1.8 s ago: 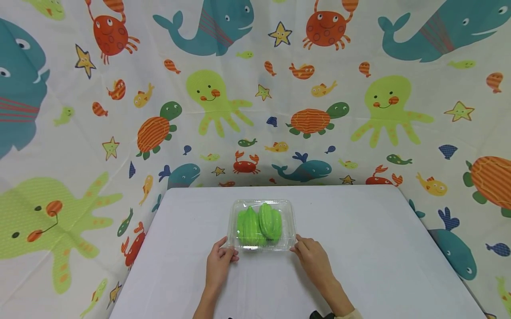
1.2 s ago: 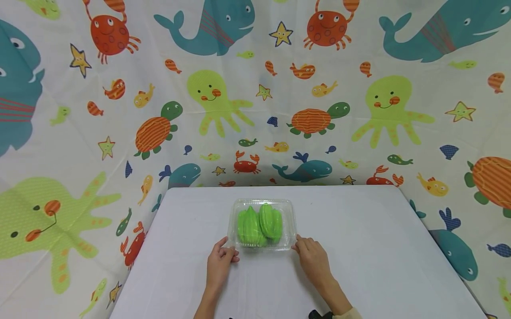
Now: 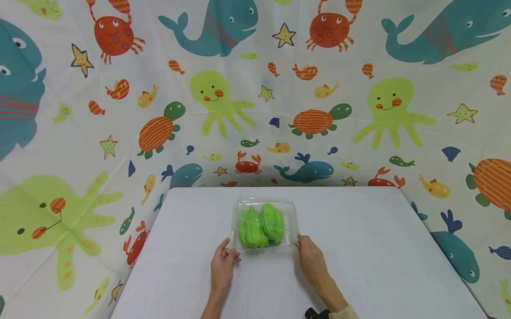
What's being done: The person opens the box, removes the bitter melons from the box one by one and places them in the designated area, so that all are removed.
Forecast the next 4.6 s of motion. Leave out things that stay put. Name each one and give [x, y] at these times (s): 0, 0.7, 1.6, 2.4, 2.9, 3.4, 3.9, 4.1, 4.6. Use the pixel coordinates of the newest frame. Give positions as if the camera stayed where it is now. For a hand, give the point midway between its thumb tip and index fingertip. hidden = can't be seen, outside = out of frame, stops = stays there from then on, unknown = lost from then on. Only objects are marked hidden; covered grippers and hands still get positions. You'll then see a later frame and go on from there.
right hand: [293, 242] [293, 237] [296, 222] [295, 205] [292, 195] stops

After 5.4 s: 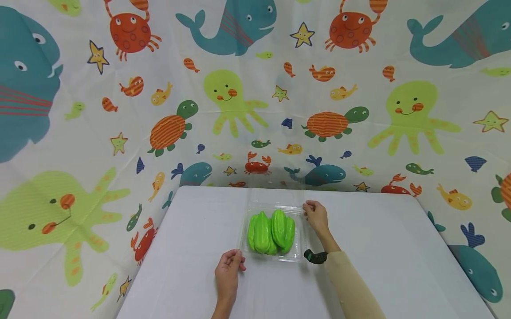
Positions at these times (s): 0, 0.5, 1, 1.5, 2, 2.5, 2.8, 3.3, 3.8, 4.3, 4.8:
right hand: [302, 204] [301, 206] [303, 204] [306, 200] [304, 203] [298, 208] [294, 211] [287, 218] [281, 223] [275, 228] [274, 229]

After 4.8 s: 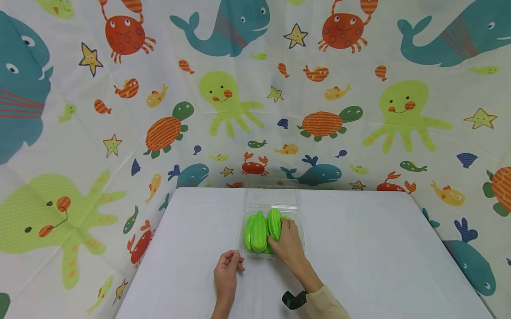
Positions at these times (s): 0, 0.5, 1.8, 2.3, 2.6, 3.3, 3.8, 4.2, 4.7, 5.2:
green bitter melon: [275, 226] [275, 225] [280, 223] [287, 219] [292, 219] [309, 219] [320, 221] [323, 225] [321, 231] [323, 233]
right hand: [271, 229] [271, 230] [278, 227] [284, 225] [290, 225] [308, 226] [317, 228] [320, 231] [319, 238] [321, 241]

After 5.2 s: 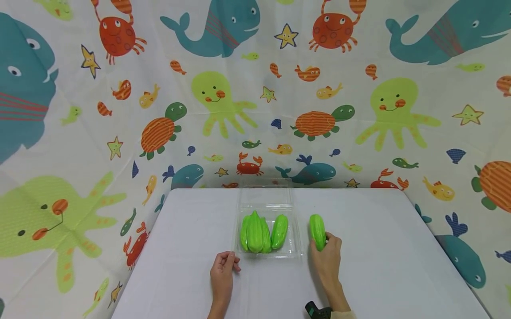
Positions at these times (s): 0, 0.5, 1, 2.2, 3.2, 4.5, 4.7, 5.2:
green bitter melon: [318, 231] [314, 233] [312, 232] [307, 232] stops
right hand: [316, 240] [312, 238] [310, 238] [306, 239] [310, 231] [290, 229] [286, 230] [276, 234]

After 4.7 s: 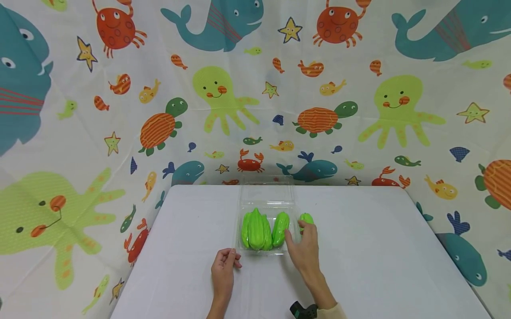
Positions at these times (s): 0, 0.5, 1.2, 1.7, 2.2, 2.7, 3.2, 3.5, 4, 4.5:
right hand: [288, 228] [278, 232] [266, 237] [259, 238] [254, 239] [253, 239] [254, 239] [255, 239] [257, 238] [260, 238]

